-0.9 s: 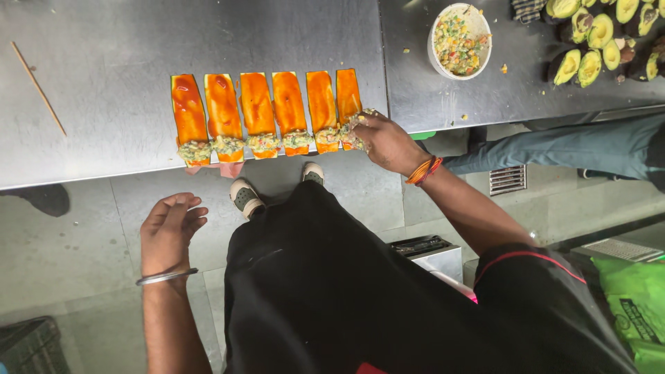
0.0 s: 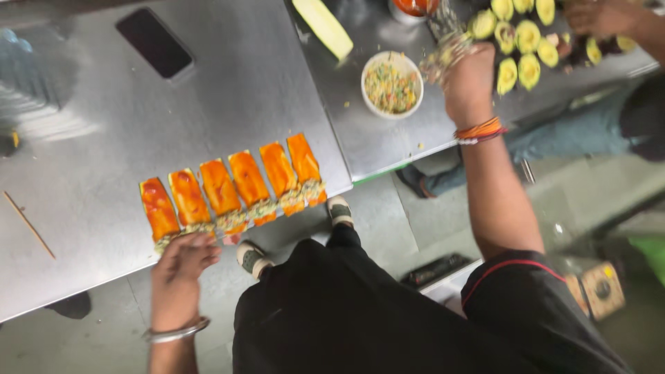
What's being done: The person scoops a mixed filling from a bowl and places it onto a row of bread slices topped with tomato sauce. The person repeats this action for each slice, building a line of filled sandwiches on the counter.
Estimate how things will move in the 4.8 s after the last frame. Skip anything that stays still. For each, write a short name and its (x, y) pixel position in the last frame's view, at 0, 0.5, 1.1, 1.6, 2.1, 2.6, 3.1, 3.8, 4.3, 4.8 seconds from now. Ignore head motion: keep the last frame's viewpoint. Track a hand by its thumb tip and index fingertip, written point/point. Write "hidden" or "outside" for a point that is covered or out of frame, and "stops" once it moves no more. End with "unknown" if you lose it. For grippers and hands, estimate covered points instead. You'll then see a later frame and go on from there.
white bowl of mixed filling: (392, 85) (392, 85) (363, 96) (379, 86) (387, 80) (387, 79) (390, 83) (387, 78) stops
left hand: (202, 241)/(208, 235) (344, 104)/(335, 108) (345, 90)/(334, 89) (345, 83)/(345, 78) (348, 80)/(348, 77) (350, 78)/(349, 75) (355, 79)/(353, 75) (351, 78)/(351, 75) (354, 79)/(354, 75) (362, 83)/(360, 87)
right hand: (446, 51)/(436, 59) (359, 85)/(362, 86) (363, 86)/(364, 81) (383, 98)/(375, 79) (415, 128)/(408, 105) (432, 92)/(412, 88) (410, 74)/(402, 68) (429, 92)/(415, 70) (412, 109)/(408, 100) (397, 78)/(390, 68)

